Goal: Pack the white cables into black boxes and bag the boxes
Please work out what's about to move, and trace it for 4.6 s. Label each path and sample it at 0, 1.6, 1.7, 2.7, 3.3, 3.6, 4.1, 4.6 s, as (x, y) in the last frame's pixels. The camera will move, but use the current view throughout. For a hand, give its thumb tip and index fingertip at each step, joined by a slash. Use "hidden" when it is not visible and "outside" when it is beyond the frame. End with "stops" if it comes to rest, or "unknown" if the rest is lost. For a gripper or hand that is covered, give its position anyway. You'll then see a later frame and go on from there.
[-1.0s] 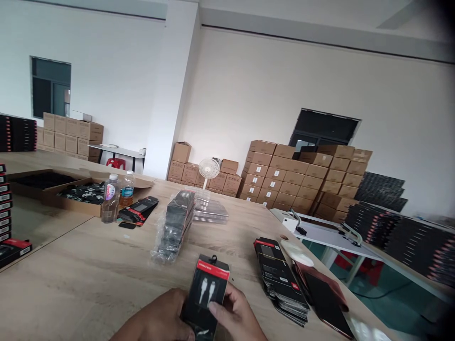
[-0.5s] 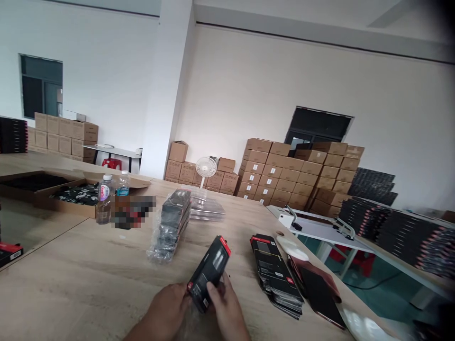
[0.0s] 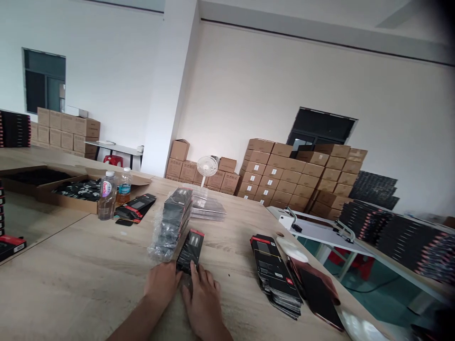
black cable box with red stripe: (7, 248) (24, 290) (98, 315) (195, 327) (190, 326) (190, 318) (182, 321) (186, 329)
clear plastic bag: hidden hidden hidden hidden (197, 311) (198, 303) (219, 290) (203, 285)
left hand: (178, 271)/(175, 271) (33, 298)/(53, 261) (80, 304)/(113, 288) (195, 316)/(194, 269) (201, 309)/(196, 320) (201, 299)/(190, 309) (194, 302)/(192, 303) (190, 324)/(197, 294)
right hand: (187, 286)/(190, 262) (193, 280)/(188, 262) (197, 276)/(192, 264) unknown

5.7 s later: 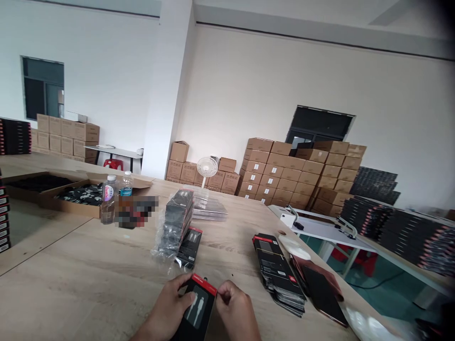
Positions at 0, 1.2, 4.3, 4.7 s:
black cable box with red stripe: (194, 314) (197, 303) (192, 242) (192, 242)
black cable box with red stripe: hidden hidden (217, 287) (193, 294)
clear plastic bag: (191, 279) (201, 284) (189, 252) (189, 252)
left hand: (197, 293)/(201, 277) (194, 325)/(200, 292) (187, 304)/(200, 293) (180, 262)/(211, 282)
right hand: (220, 294)/(218, 301) (200, 314)/(198, 292) unknown

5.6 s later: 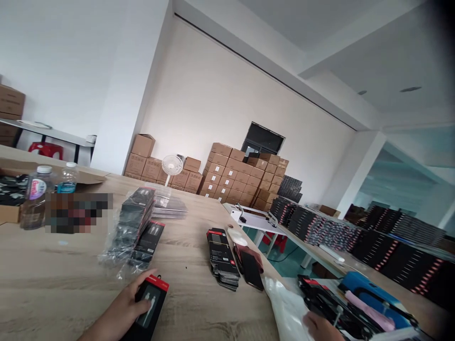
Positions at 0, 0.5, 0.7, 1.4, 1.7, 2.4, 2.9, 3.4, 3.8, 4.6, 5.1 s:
black cable box with red stripe: (146, 311) (146, 311) (144, 306) (139, 305) (143, 313) (145, 309) (145, 308) (145, 300) (148, 287) (155, 283) (164, 272)
clear plastic bag: (290, 313) (160, 278) (159, 278) (169, 273) (167, 273) (163, 264) (159, 266) (155, 267) (154, 261) (160, 264) (164, 272)
left hand: (148, 300)/(159, 272) (162, 296)/(156, 309) (154, 295)/(149, 304) (151, 287)/(150, 286) (145, 310)/(154, 283) (150, 306)/(156, 275) (146, 302)/(157, 280) (148, 286)/(157, 268) (152, 270)/(155, 260) (138, 317)/(147, 292) (145, 321)/(158, 293)
right hand: (304, 311)/(307, 326) (169, 273)/(164, 282) (165, 271)/(162, 279) (183, 269)/(180, 271) (177, 270)/(175, 275) (168, 275)/(163, 284) (175, 278)/(171, 278) (173, 282)/(170, 287) (169, 269)/(168, 275) (156, 298)/(153, 279) (172, 271)/(169, 264)

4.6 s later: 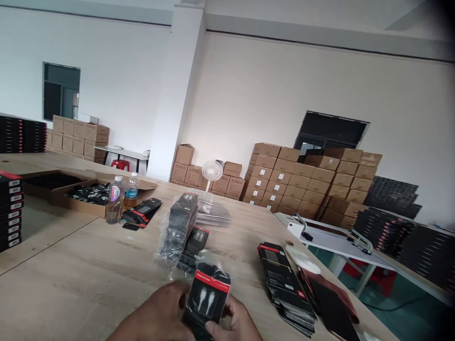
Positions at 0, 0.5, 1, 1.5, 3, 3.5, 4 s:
black cable box with red stripe: (205, 305) (214, 293) (209, 271) (192, 245) stops
black cable box with red stripe: (6, 177) (6, 177) (6, 177) (6, 177) (114, 305) (198, 320) (195, 334)
clear plastic bag: (208, 282) (214, 293) (204, 287) (188, 255) (192, 256) stops
left hand: (188, 338)/(195, 310) outside/(207, 315) (202, 296)/(205, 304) (190, 306)/(183, 312) (99, 313)/(142, 288) (199, 290)/(220, 318) (195, 334)/(204, 287)
right hand: (206, 322)/(201, 296) (221, 292)/(216, 283) (214, 277)/(209, 282) (202, 240)/(201, 251) unknown

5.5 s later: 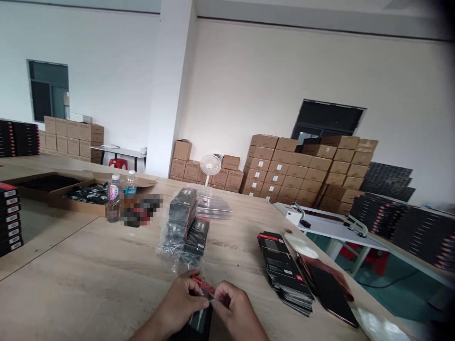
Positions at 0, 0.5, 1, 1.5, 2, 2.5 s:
black cable box with red stripe: (198, 314) (195, 313) (194, 313) (202, 326) (202, 321) (204, 318)
clear plastic bag: (203, 294) (207, 293) (216, 285) (208, 283) (205, 279) (208, 277)
left hand: (209, 299)/(204, 302) (200, 298)/(203, 304) (195, 299)/(205, 281) (197, 327)/(202, 294) (198, 315)/(199, 285) (202, 301)/(213, 290)
right hand: (215, 298)/(216, 304) (213, 293)/(215, 300) (233, 283)/(227, 282) (217, 284)/(218, 303) (218, 287)/(212, 298) (227, 289)/(224, 298)

